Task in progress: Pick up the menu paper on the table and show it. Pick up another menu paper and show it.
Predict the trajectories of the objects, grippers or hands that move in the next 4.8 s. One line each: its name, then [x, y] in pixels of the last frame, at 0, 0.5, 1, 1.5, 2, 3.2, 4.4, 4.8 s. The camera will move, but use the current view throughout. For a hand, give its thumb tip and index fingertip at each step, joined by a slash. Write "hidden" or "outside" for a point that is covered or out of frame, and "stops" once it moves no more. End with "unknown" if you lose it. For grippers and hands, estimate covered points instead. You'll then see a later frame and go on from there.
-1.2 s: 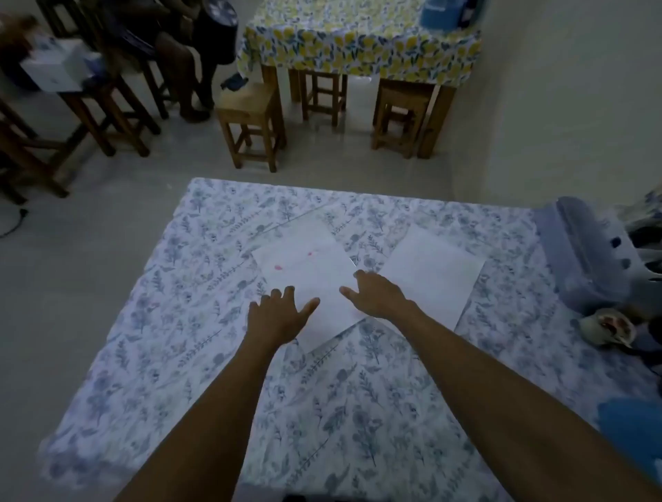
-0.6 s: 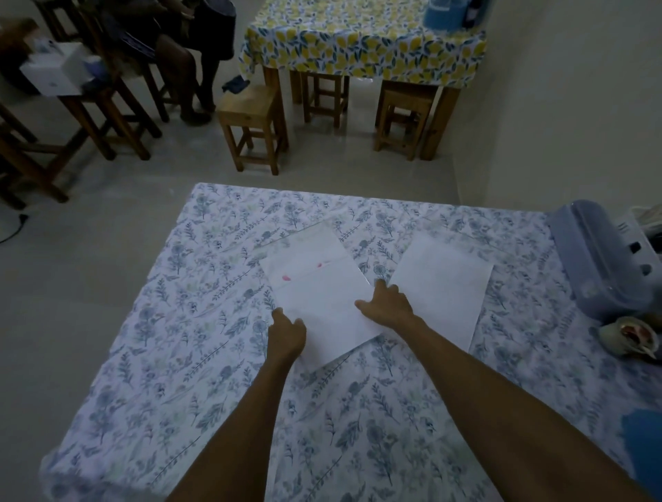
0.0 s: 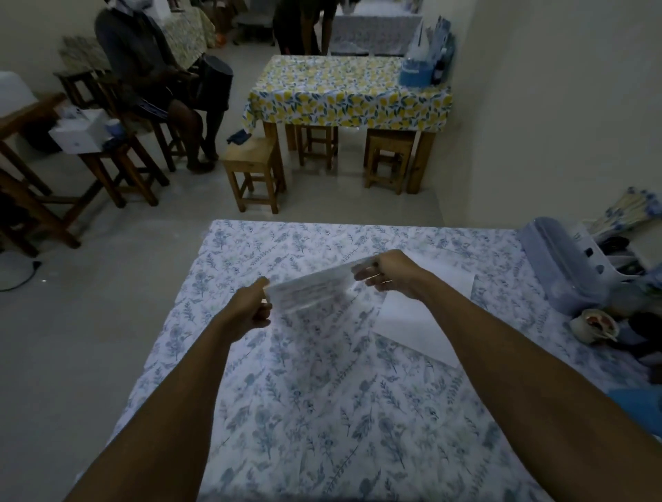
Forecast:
Chinese food menu stand: [319, 284] [300, 266] [292, 255] [292, 254] [294, 253] [288, 258] stops
Thai food menu stand: [429, 311] [429, 311] [429, 311] [429, 311] [429, 311] [431, 309] [450, 285] [453, 274]
left hand: [271, 282]/[275, 301] [242, 251]/[264, 262] [248, 239]/[266, 252] [264, 243]/[263, 252] [275, 266]/[252, 285] [414, 310]/[386, 301] [417, 287]/[405, 273] [415, 294]/[411, 271]
right hand: [369, 264]/[359, 274] [347, 266]/[346, 240] [328, 254]/[338, 228] [328, 253]/[337, 229] [345, 262]/[355, 246] [469, 343]/[472, 344] [481, 316]/[486, 315] [481, 316]/[482, 312]

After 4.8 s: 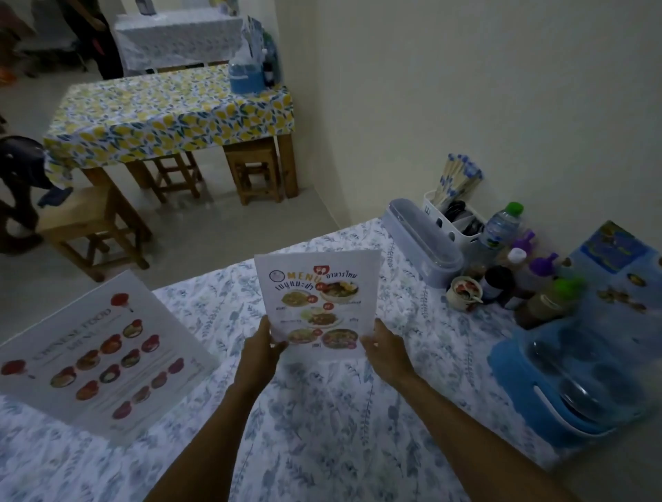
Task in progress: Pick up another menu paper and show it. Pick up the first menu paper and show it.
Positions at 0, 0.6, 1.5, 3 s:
Thai food menu stand: [320, 304] [347, 228] stops
left hand: [288, 343]/[277, 316] [320, 261]/[309, 242] [284, 305]/[262, 294] [73, 409]/[62, 405]
right hand: [363, 336]/[364, 328] [380, 258]/[383, 256] [332, 306]/[353, 293] [167, 347]/[169, 332]

